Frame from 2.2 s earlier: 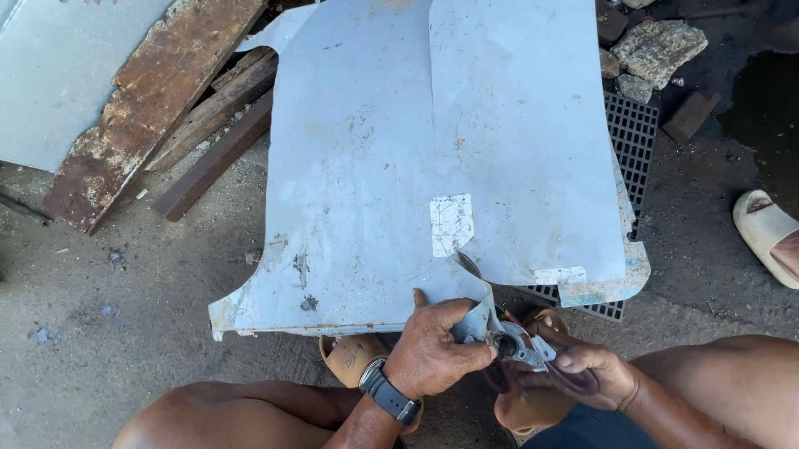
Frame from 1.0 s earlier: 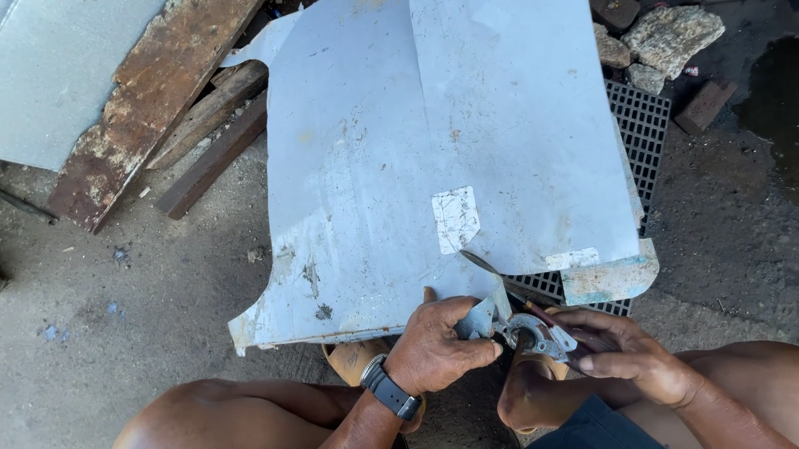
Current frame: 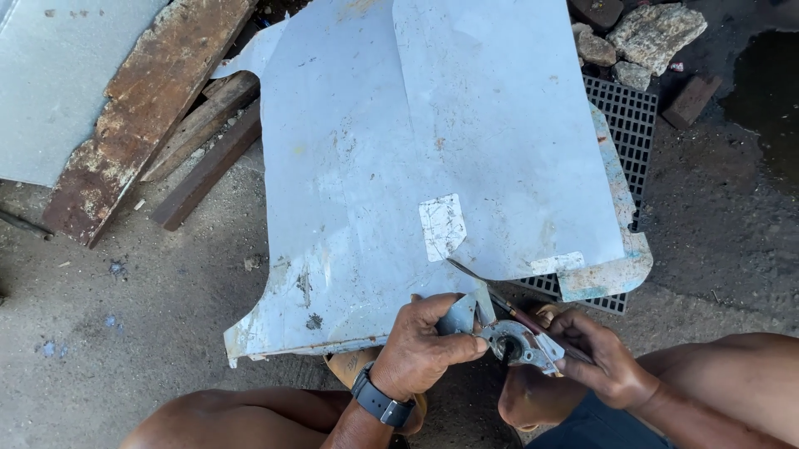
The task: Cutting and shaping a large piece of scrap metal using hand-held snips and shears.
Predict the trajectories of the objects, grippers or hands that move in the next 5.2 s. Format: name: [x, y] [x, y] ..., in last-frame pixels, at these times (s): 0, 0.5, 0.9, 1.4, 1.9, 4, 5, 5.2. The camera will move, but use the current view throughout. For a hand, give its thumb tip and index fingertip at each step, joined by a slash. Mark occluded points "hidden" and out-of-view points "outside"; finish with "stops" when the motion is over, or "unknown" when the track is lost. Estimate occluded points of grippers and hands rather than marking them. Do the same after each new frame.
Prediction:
tin snips with dark red handles: [518, 314] [524, 323] [526, 323] [519, 320] [516, 323] [758, 227] [605, 335] [605, 335]
left hand: [481, 345]/[477, 296] [478, 351]/[481, 315] [477, 359]/[483, 319] [481, 355]/[486, 323] [477, 349]/[479, 316] [492, 346]/[479, 298] [482, 336]/[481, 297] [472, 328]/[477, 296]
right hand: [558, 359]/[550, 338] [579, 358]/[538, 332] [550, 353]/[521, 319] [548, 346]/[523, 327] [544, 357]/[522, 333] [784, 210]/[771, 216] [719, 167]/[727, 168] [587, 119]/[602, 125]

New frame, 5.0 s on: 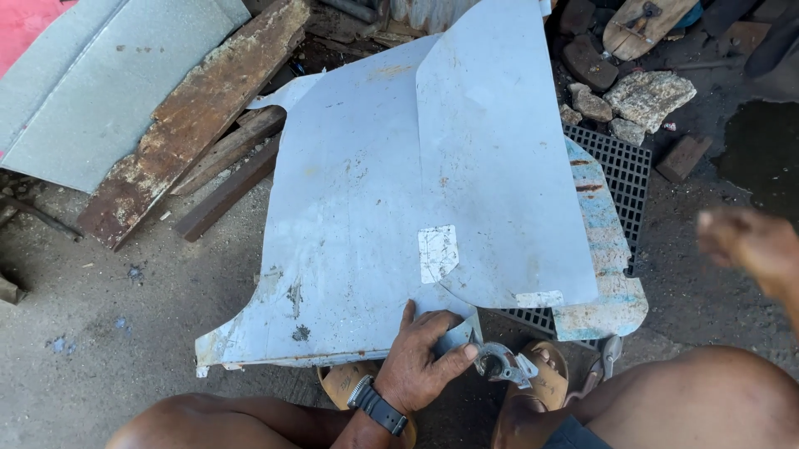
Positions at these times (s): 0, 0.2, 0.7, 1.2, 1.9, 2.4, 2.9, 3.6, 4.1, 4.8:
large pale blue-grey metal sheet: [418, 200] [421, 198] [425, 194] [451, 194] [478, 149] [507, 191] [505, 175] [494, 183] [499, 208] [505, 196]
left hand: [471, 347]/[474, 316] [463, 338]/[470, 313] [280, 209]/[253, 226] [291, 216]/[271, 248] outside [459, 100]/[434, 75] [477, 248]/[469, 205] [408, 217]/[402, 186] [395, 214]/[337, 201] [380, 224]/[361, 228]
right hand: [701, 216]/[711, 219] [576, 165]/[591, 171] [540, 169]/[560, 173] [610, 176]/[615, 173] [518, 318]/[540, 330] [466, 322]/[472, 324] [495, 328]/[496, 338] [630, 313]/[630, 339] [505, 358]/[510, 393] [681, 200]/[696, 197]

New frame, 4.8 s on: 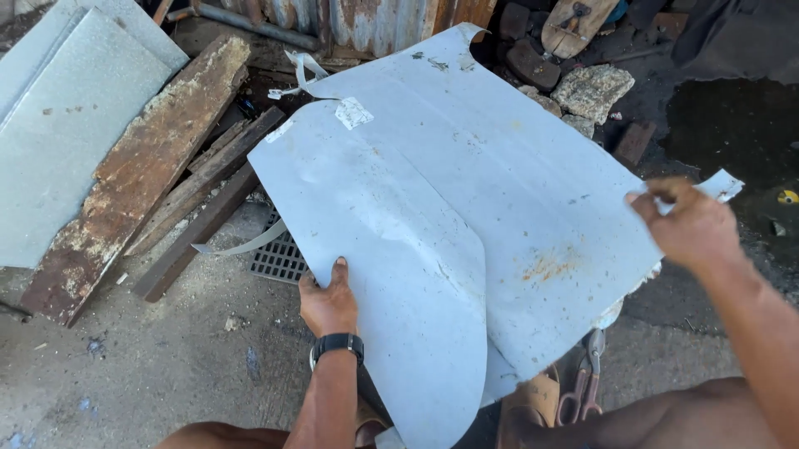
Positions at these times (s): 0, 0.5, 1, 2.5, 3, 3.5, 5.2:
large pale blue-grey metal sheet: [462, 218] [468, 227] [473, 219] hidden hidden [481, 242] [484, 270]
left hand: [342, 263]/[324, 269] [329, 265]/[333, 281] [323, 263]/[327, 280] outside outside [473, 447]/[441, 377] [470, 410]/[462, 349]
right hand: [628, 201]/[642, 195] [621, 175]/[639, 179] [620, 168]/[636, 183] unknown

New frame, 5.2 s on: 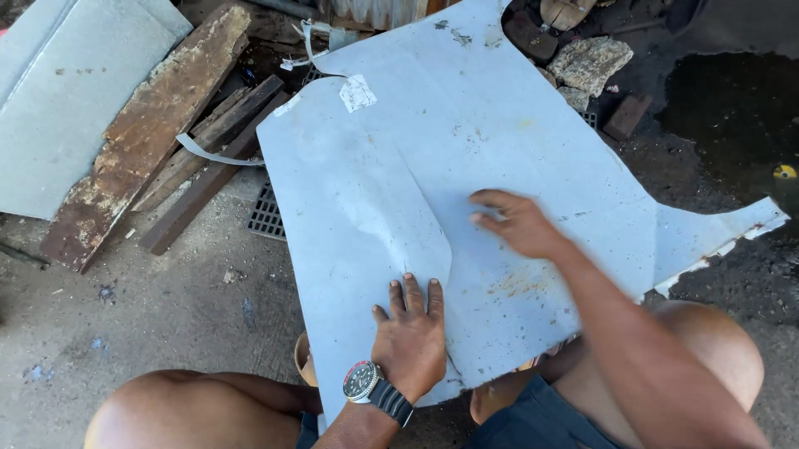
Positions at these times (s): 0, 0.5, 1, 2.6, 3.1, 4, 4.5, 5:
large pale blue-grey metal sheet: [456, 206] [454, 195] [457, 196] [442, 198] [433, 200] [441, 213] [439, 213] [438, 206]
tin snips with dark red handles: hidden hidden hidden [576, 207] [487, 221] [483, 242] [461, 246] [439, 210]
left hand: [437, 332]/[432, 278] [431, 334]/[429, 277] [431, 329]/[431, 273] [417, 331]/[423, 275] [422, 335]/[422, 276] [417, 336]/[419, 266] [424, 327]/[430, 259] [408, 322]/[421, 257]

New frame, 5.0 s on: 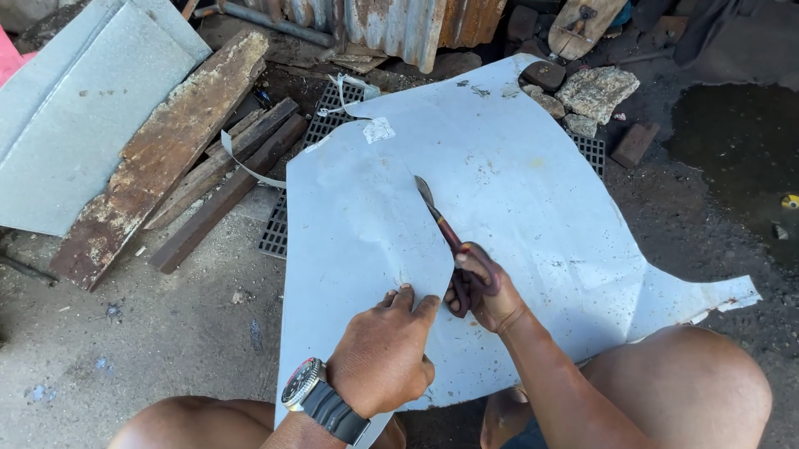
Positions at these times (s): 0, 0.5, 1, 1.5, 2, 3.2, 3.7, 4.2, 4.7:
tin snips with dark red handles: [454, 244] [450, 244] [450, 247] [450, 250] [447, 249] [442, 235] [444, 238] [439, 238] [440, 232]
left hand: [425, 361]/[439, 294] [422, 361]/[437, 294] [419, 358]/[436, 290] [424, 365]/[438, 296] [421, 361]/[437, 297] [417, 348]/[435, 290] [415, 348]/[436, 291] [420, 348]/[439, 290] [423, 339]/[437, 290]
right hand: [455, 257]/[458, 258] [450, 259]/[451, 254] [449, 263]/[444, 270] [455, 262]/[452, 276] [465, 247]/[447, 269] [451, 245]/[450, 253] [462, 218]/[447, 254] [456, 231]/[447, 254] [462, 246]/[448, 265]

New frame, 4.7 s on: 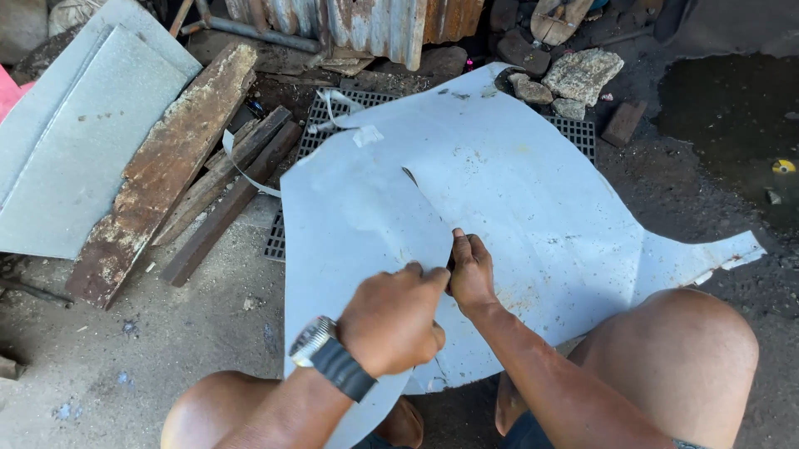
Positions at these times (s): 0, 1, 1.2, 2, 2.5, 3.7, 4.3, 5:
large pale blue-grey metal sheet: [452, 237] [452, 228] [454, 228] [477, 230] [482, 229] [489, 235] [492, 228] [493, 228]
tin snips with dark red handles: [439, 227] [442, 233] [467, 241] [479, 244] [476, 247] [480, 241] [470, 238] [465, 227]
left hand: [430, 326]/[441, 280] [321, 267]/[302, 275] [340, 268]/[327, 266] [506, 310]/[451, 249] [490, 325]/[463, 251] [488, 317]/[465, 255] [492, 310]/[464, 247] [482, 301]/[462, 247]
right hand: [462, 238]/[450, 258] [461, 240]/[449, 261] [493, 262]/[490, 253] [496, 256]/[480, 274] [490, 282]/[475, 260] [495, 224]/[471, 244] [488, 245]/[473, 266] [468, 235]/[463, 237]

